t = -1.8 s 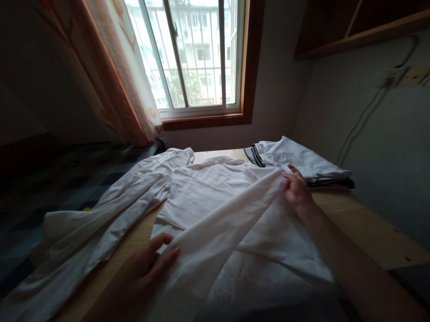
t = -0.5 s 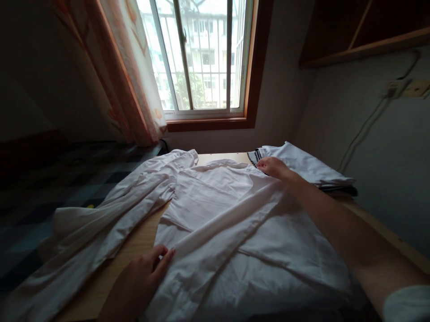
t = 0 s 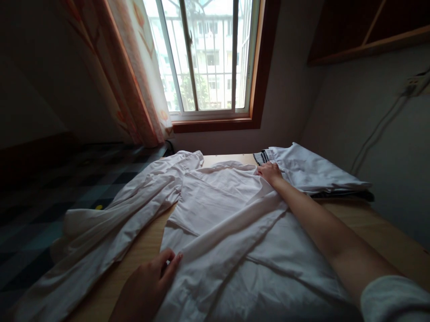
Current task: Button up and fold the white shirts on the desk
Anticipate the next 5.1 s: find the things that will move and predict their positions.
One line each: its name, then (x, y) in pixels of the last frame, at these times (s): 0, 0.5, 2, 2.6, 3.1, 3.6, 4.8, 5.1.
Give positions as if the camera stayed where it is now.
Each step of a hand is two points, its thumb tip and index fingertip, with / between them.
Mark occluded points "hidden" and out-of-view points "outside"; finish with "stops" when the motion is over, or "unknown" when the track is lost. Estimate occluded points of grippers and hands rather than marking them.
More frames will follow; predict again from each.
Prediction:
left hand: (176, 257)/(174, 274) (170, 262)/(163, 282) (166, 260)/(155, 270) (236, 235)/(235, 216) (228, 260)/(229, 228) (219, 266)/(224, 232) unknown

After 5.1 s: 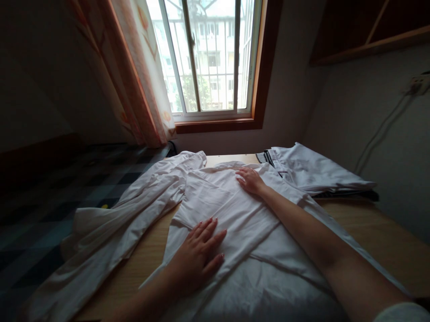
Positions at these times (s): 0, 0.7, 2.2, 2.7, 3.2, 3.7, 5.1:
white long-sleeved shirt: (245, 234) (245, 234) (240, 229) (240, 228) (241, 225) (231, 183) (242, 216)
left hand: (222, 258)/(227, 233) (218, 275)/(229, 244) (199, 181)/(196, 176) (198, 174)/(199, 171) (193, 172)/(194, 171) (181, 114)/(173, 116) (172, 238)/(180, 243)
right hand: (237, 178)/(236, 173) (254, 201)/(252, 191) (266, 175)/(264, 167) (264, 175)/(259, 169) (267, 168)/(265, 164) (269, 115)/(267, 117) (313, 230)/(306, 227)

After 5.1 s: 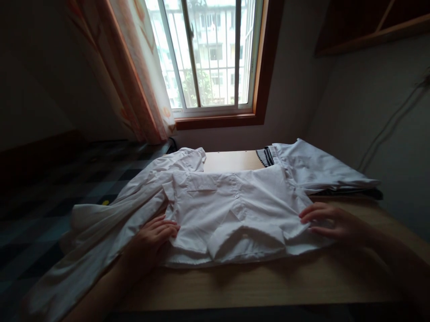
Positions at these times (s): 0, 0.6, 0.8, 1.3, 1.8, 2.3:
left hand: (167, 235)/(176, 241) (185, 175)/(174, 181) (188, 175)/(177, 180) (181, 176)/(175, 172) (184, 177)/(183, 170) (201, 185)/(199, 177)
right hand: (311, 230)/(303, 226) (276, 168)/(282, 176) (275, 166)/(282, 174) (280, 168)/(282, 170) (280, 167)/(285, 164) (256, 178)/(258, 172)

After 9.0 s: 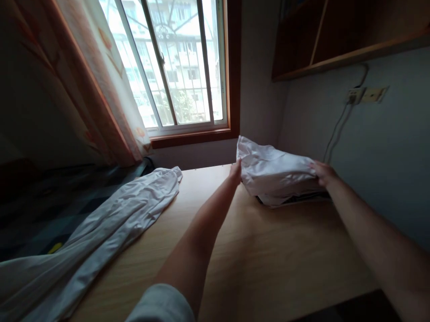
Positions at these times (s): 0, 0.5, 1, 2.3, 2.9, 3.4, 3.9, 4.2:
white long-sleeved shirt: (277, 172) (281, 176) (283, 177) stops
white long-sleeved shirt: (107, 228) (107, 228) (107, 228) (91, 246) (138, 254) (181, 239) (180, 258) (213, 248)
right hand: (305, 169)/(304, 164) (305, 172)/(306, 171) (317, 184)/(318, 178) (230, 218)/(228, 218) (237, 215)/(235, 217) (231, 209)/(223, 206) (242, 194)/(242, 196) (285, 167)/(282, 161)

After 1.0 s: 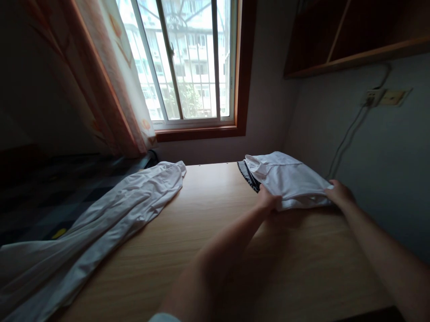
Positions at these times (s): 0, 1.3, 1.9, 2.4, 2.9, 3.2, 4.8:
white long-sleeved shirt: (111, 222) (93, 236) (140, 247) (185, 235) (183, 255) (220, 249) (202, 290)
left hand: (283, 198)/(267, 187) (157, 211)/(155, 213) (169, 204)/(170, 207) unknown
right hand: (325, 188)/(326, 182) (233, 217)/(231, 216) (241, 214)/(238, 216) (236, 208)/(227, 204) (248, 193)/(248, 195) (297, 168)/(294, 161) (243, 278)/(242, 275)

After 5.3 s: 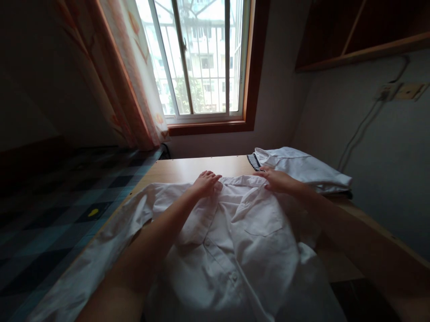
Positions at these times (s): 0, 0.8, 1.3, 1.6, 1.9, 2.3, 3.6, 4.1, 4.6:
white long-sleeved shirt: (228, 246) (226, 235) (226, 238) (228, 240) stops
left hand: (214, 187)/(222, 179) (206, 173)/(206, 163) (212, 209)/(217, 212) (217, 238)/(221, 237) (214, 241)/(214, 243) (222, 235)/(228, 240) (219, 210)/(227, 201) (218, 210)/(227, 199) (221, 213)/(229, 202)
right hand: (267, 185)/(255, 177) (227, 171)/(224, 161) (246, 214)/(243, 216) (262, 264)/(252, 252) (271, 262)/(265, 263) (276, 250)/(272, 257) (297, 228)/(306, 241) unknown

